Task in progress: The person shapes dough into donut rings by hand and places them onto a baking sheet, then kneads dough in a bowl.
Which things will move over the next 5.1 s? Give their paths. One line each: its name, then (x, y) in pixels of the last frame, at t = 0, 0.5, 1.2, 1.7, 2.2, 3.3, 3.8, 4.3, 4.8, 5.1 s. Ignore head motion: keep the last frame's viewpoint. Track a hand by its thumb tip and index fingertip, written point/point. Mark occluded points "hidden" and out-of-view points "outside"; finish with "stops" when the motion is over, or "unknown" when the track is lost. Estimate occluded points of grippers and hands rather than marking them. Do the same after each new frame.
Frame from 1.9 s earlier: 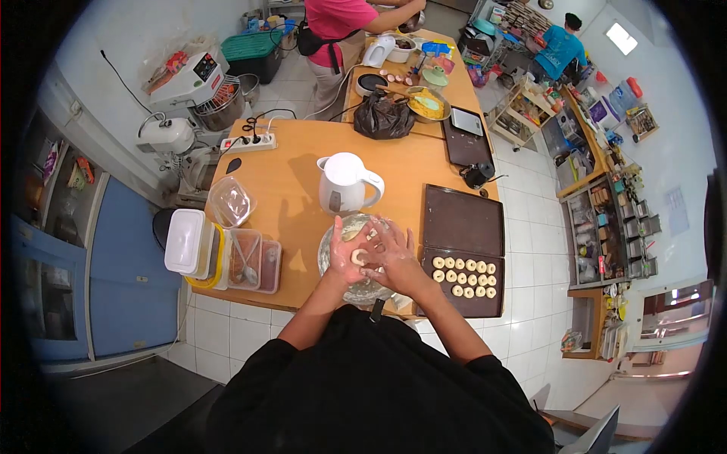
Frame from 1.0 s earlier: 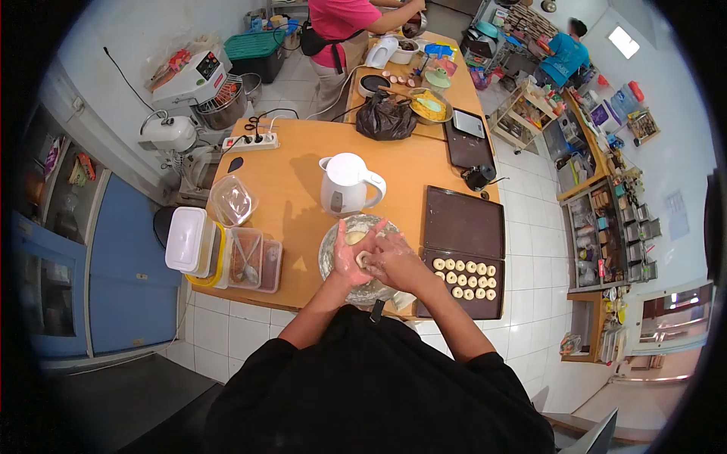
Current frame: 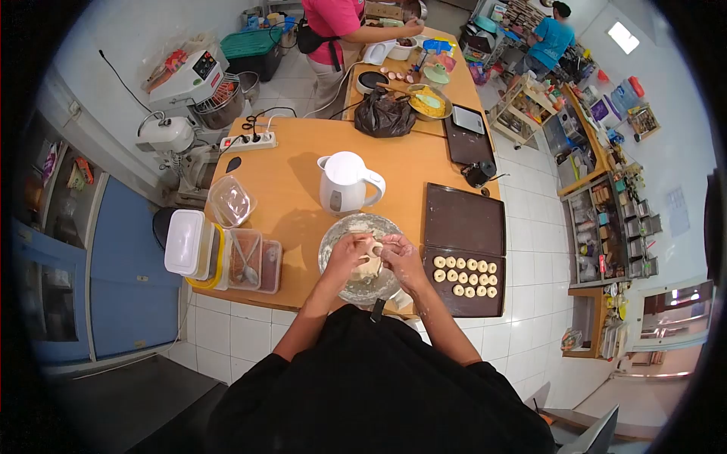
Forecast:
dough ring: (376, 249) (375, 249) (374, 247) (377, 253) (384, 261) (409, 266) (446, 281) (449, 292) stops
left hand: (366, 236)/(371, 234) (369, 248)/(369, 246) (366, 246)/(369, 244) (367, 247)/(373, 250) (379, 261)/(379, 259) (404, 261)/(405, 258) (445, 277)/(445, 274) (450, 289)/(449, 285) stops
right hand: (378, 248)/(382, 240) (380, 247)/(382, 239) (381, 246)/(376, 236) (388, 252)/(381, 243) (395, 256)/(390, 247) (426, 264)/(420, 255) (459, 282)/(455, 276) (455, 294)/(456, 290) (454, 288)/(455, 287) (457, 286)/(457, 286)

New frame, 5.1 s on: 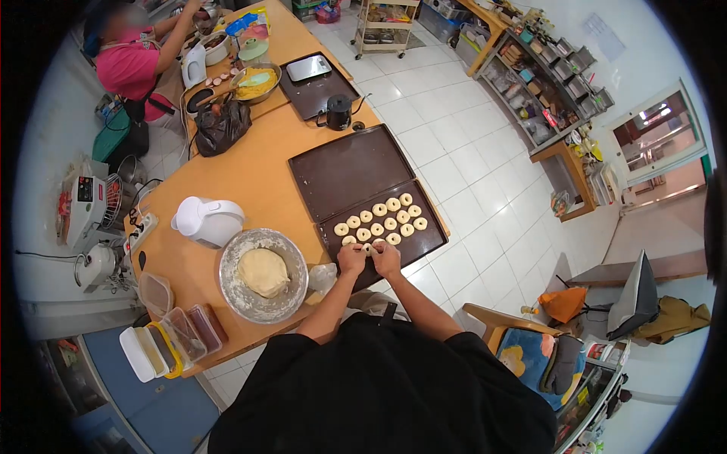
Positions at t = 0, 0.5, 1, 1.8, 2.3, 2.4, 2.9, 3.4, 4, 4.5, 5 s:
left hand: (363, 247)/(361, 244) (362, 250)/(359, 245) (363, 250)/(360, 244) (330, 247)/(334, 241) (271, 267)/(272, 261) (264, 271)/(264, 265) (258, 286)/(249, 278) (270, 295)/(254, 277) (266, 273)/(252, 257) (232, 283)/(218, 270) (228, 285)/(225, 280)
right hand: (371, 244)/(373, 243) (371, 251)/(369, 245) (376, 250)/(377, 244) (348, 247)/(345, 240) (292, 261)/(290, 255) (285, 265)/(282, 258) (260, 283)/(259, 273) (271, 283)/(265, 271) (270, 284)/(269, 275) (257, 280)/(246, 250) (258, 277)/(251, 255)

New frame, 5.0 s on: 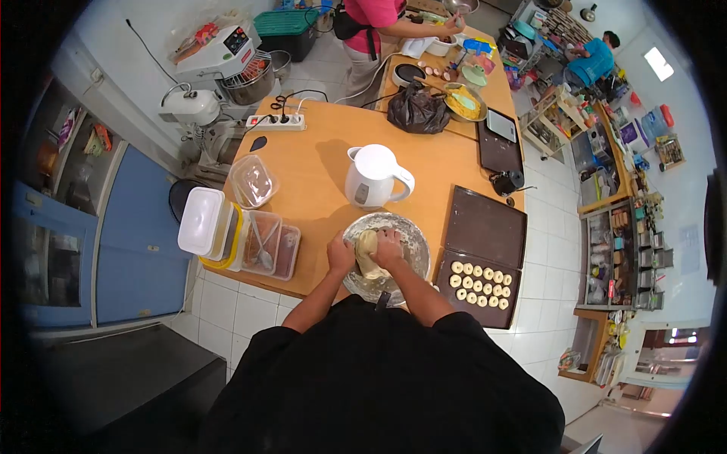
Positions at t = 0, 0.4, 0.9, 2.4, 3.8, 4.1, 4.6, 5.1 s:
large lump of dough: (368, 252) (370, 257) (378, 261) (379, 255) (381, 266) (383, 263) (381, 255) (381, 250)
right hand: (371, 251)/(381, 230) (372, 260)/(374, 251) (373, 278)/(375, 272) (362, 256)/(373, 257) (377, 275)/(376, 272) (389, 277)/(389, 275) (364, 269)/(372, 270) (362, 251)/(369, 264)

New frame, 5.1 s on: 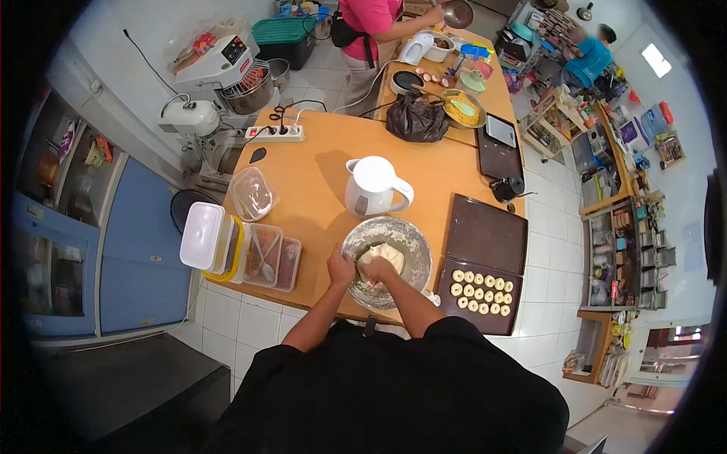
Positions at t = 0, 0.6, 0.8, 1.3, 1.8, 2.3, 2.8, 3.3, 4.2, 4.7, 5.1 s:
large lump of dough: (382, 260) (382, 260) (380, 259) (375, 261) (369, 263) (373, 262) (370, 262) (369, 265) (375, 275) (372, 265) (377, 263)
right hand: (363, 261)/(370, 274) (360, 261)/(367, 266) (358, 270)/(353, 271) (383, 240)/(393, 245) (364, 257)/(370, 259) (360, 275)/(363, 274) (361, 271)/(362, 266) (359, 252)/(364, 243) (366, 285)/(374, 283) (364, 249)/(374, 253) (364, 253)/(372, 256)

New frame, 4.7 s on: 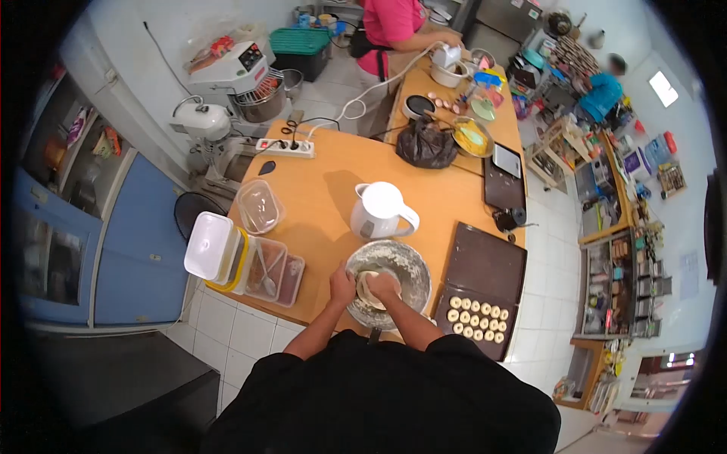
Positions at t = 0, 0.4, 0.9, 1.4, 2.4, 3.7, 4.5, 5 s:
left hand: (347, 266)/(345, 258) (349, 270)/(347, 262) (348, 269)/(346, 262) (350, 270)/(347, 262) (348, 272)/(344, 263) (380, 294)/(379, 272) (389, 288)/(382, 268) (388, 291)/(383, 270)
right hand: (367, 271)/(375, 275) (366, 275)/(373, 278) (362, 282)/(376, 265) (364, 287)/(377, 266) (361, 284)/(372, 259) (383, 281)/(393, 276) (389, 283)/(390, 280) (391, 290)/(398, 287)

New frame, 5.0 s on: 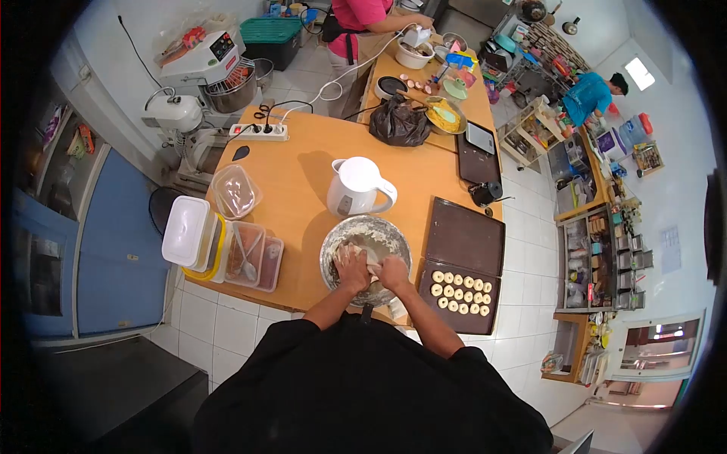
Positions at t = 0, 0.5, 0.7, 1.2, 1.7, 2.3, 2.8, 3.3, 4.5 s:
small piece of dough: hidden (396, 247) (385, 250) (370, 260) (385, 261) (375, 266) (374, 266) (376, 273) (364, 277)
left hand: (370, 269)/(363, 248) (373, 273)/(364, 246) (375, 270)/(366, 244) (368, 234)/(382, 238) (351, 229)/(359, 230) (366, 255)/(368, 245) (369, 266)/(372, 259) (369, 268)/(371, 253) (362, 244)/(371, 253)
right hand: (373, 266)/(379, 264) (393, 242)/(391, 245) (391, 245)/(385, 247) (368, 259)/(370, 253) (383, 259)/(386, 251) (373, 266)/(377, 261) (374, 265)/(374, 265) (375, 265)/(377, 265) (361, 275)/(362, 263)

